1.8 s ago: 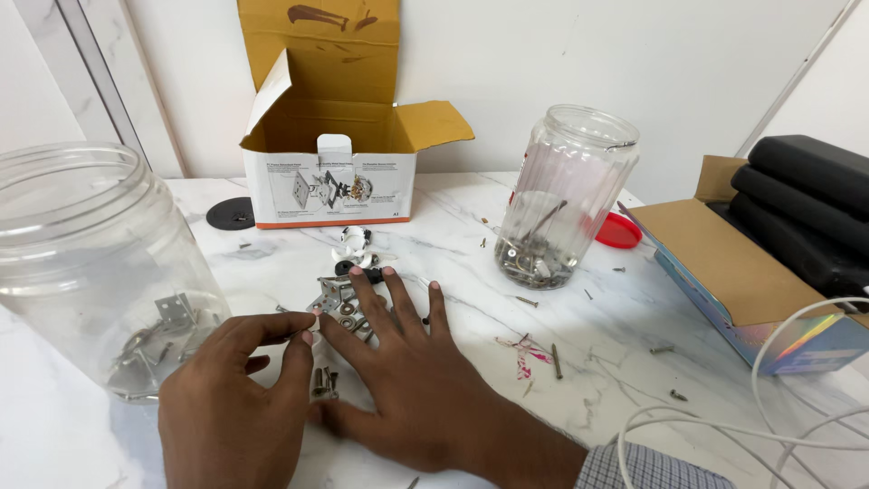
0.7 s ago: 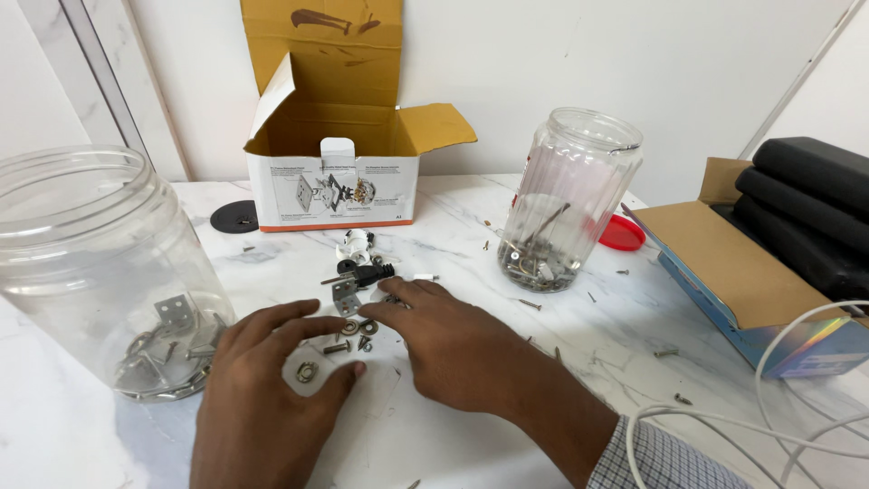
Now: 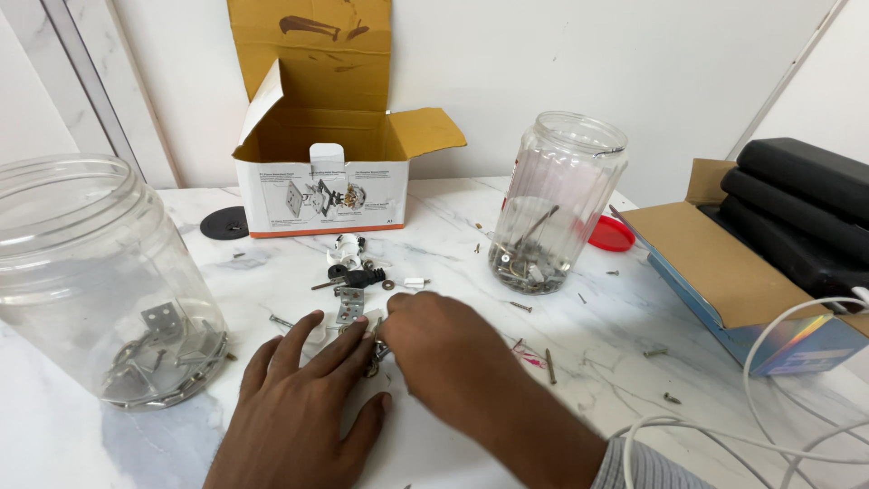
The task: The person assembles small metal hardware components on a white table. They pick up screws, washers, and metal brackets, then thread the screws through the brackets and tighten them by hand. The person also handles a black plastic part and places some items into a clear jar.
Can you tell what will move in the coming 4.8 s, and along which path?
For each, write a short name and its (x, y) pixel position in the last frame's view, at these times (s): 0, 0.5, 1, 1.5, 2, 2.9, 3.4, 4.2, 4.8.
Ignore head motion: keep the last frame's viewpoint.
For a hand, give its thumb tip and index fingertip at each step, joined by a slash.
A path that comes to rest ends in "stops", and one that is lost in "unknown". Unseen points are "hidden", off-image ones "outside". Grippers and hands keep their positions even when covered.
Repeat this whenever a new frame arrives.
thin metal screw: hidden hidden (399, 324) (582, 119) hidden hidden hidden hidden hidden
left hand: (374, 404)/(362, 339) (390, 428)/(361, 333) (377, 411)/(361, 345) (386, 412)/(367, 342) (386, 410)/(365, 342) (341, 382)/(363, 352) (374, 383)/(372, 331) (376, 420)/(364, 354) (374, 419)/(362, 361)
right hand: (405, 354)/(391, 344) (382, 360)/(379, 353) (380, 333)/(380, 324) (586, 107)/(593, 101) (612, 104)/(590, 90) (402, 365)/(366, 338) (383, 351)/(380, 350) (390, 358)/(387, 346) (386, 367)/(386, 354)

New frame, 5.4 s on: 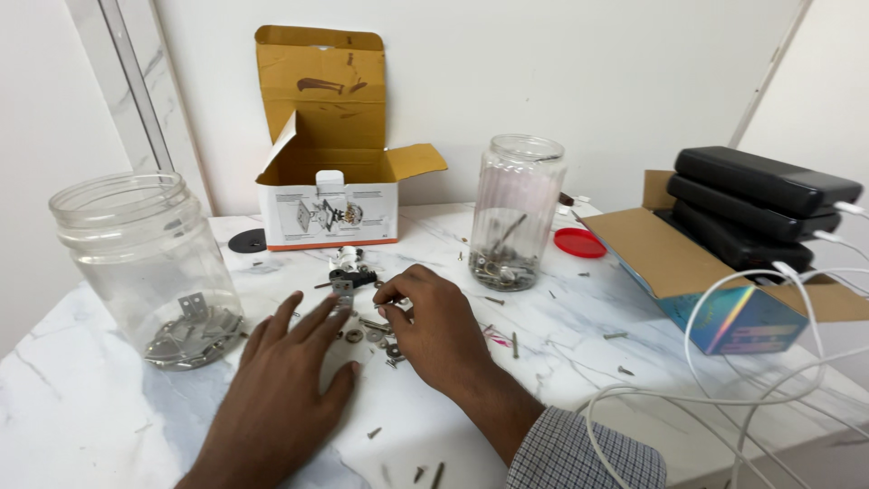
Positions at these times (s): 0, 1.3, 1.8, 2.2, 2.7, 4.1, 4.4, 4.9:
left hand: (348, 370)/(344, 305) (380, 367)/(371, 319) (383, 366)/(379, 318) (384, 366)/(375, 312) (382, 368)/(353, 296) (307, 308)/(292, 298) (260, 291)/(249, 287) (106, 127)/(82, 118)
right hand: (386, 313)/(383, 306) (384, 305)/(387, 306) (456, 198)/(476, 141) (511, 174)/(516, 135) (391, 327)/(373, 287) (403, 272)/(399, 278) (396, 277)/(396, 287) (388, 291)/(393, 299)

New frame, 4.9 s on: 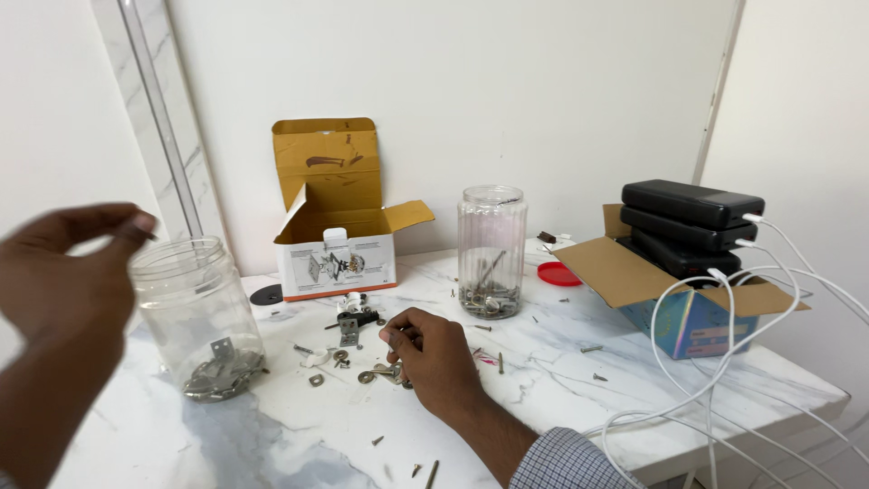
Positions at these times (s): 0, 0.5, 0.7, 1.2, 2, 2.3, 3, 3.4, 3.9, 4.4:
wide clear plastic jar: (198, 319) (210, 310) (217, 313) (238, 336) (180, 353) stops
short metal bolt: (399, 333) (387, 338) (387, 339) (391, 334) (403, 306) (427, 280) (402, 319) (356, 354) (312, 342) (318, 342)
left hand: (152, 219)/(135, 214) (242, 311)/(137, 280) (242, 336)/(154, 316) (255, 359)/(179, 326) (373, 365)/(344, 304) (354, 358)/(360, 343) (337, 355)/(319, 320) (356, 358)/(349, 349) (317, 348)/(313, 345) (319, 348)/(316, 337)
right hand: (382, 333)/(387, 341) (378, 337)/(384, 346) (377, 339)/(383, 347) (387, 337)/(388, 334) (413, 307)/(412, 298) (432, 289)/(436, 278) (403, 321)/(406, 314) (371, 356)/(366, 345) (440, 347)/(421, 303) (421, 340)/(399, 333)

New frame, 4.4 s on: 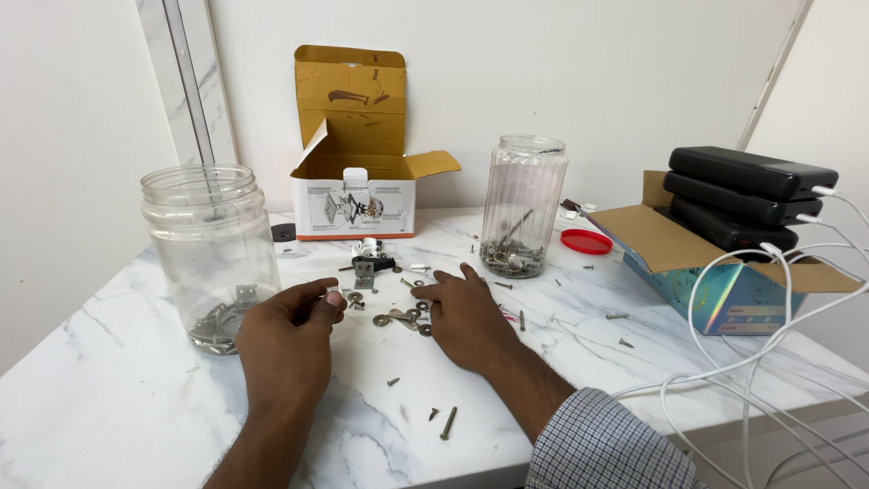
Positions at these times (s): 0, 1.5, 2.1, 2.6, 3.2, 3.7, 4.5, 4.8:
left hand: (334, 296)/(331, 286) (337, 293)/(331, 295) (334, 329)/(339, 313) (342, 323)/(284, 287) (317, 338)/(279, 277) (321, 323)/(294, 285) (306, 317)/(309, 265) (312, 314)/(325, 298)
right hand: (437, 301)/(414, 293) (424, 300)/(426, 302) (382, 294)/(368, 278) (390, 310)/(381, 302) (395, 305)/(377, 297) (393, 306)/(375, 305) (395, 306)/(383, 308) (392, 301)/(383, 303)

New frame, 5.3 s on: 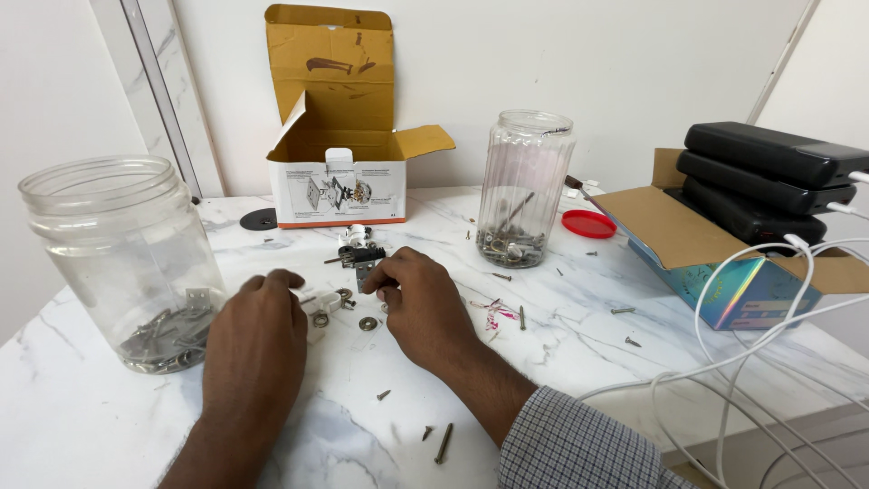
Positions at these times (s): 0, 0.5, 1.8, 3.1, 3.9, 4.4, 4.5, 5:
silver machine screw: hidden (344, 286) (349, 282) (352, 288) (349, 294) (349, 296) (349, 296) (357, 307)
left hand: (294, 305)/(291, 285) (330, 298)/(309, 263) (323, 292)/(301, 261) (328, 293)/(317, 270) (334, 294)/(306, 273) (354, 305)/(329, 289) (352, 307)/(331, 290) (359, 319)/(339, 296)
right hand: (385, 293)/(369, 293) (370, 275)/(369, 258) (365, 266)/(349, 271) (370, 253)/(364, 301) (342, 297)/(346, 281) (361, 306)/(360, 287) (362, 308)/(361, 289) (363, 320)/(364, 301)

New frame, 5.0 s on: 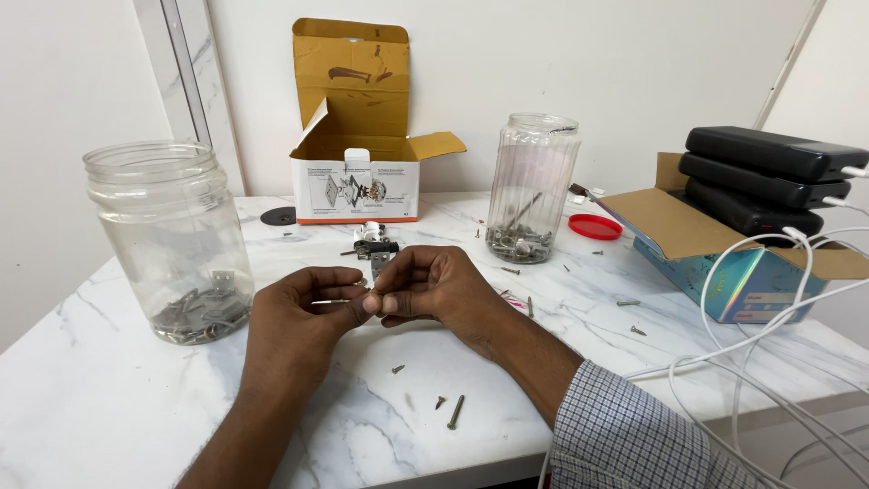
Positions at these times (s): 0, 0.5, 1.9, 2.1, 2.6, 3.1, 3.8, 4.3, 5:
silver machine screw: (373, 293) (371, 289) (366, 272) (368, 272) (368, 273) (366, 271) (362, 273) (358, 268) (362, 279)
left hand: (376, 303)/(356, 283) (373, 296)/(358, 286) (367, 282)/(357, 281) (373, 283)/(362, 279) (372, 285)/(361, 282) (370, 282)/(359, 279) stops
right hand: (379, 304)/(380, 287) (378, 291)/(376, 288) (371, 283)/(371, 282) (370, 282)/(368, 286) (369, 285)/(369, 292) (369, 294)/(372, 282) (366, 290)/(370, 283) (364, 282)/(358, 282) (363, 296)/(374, 293)

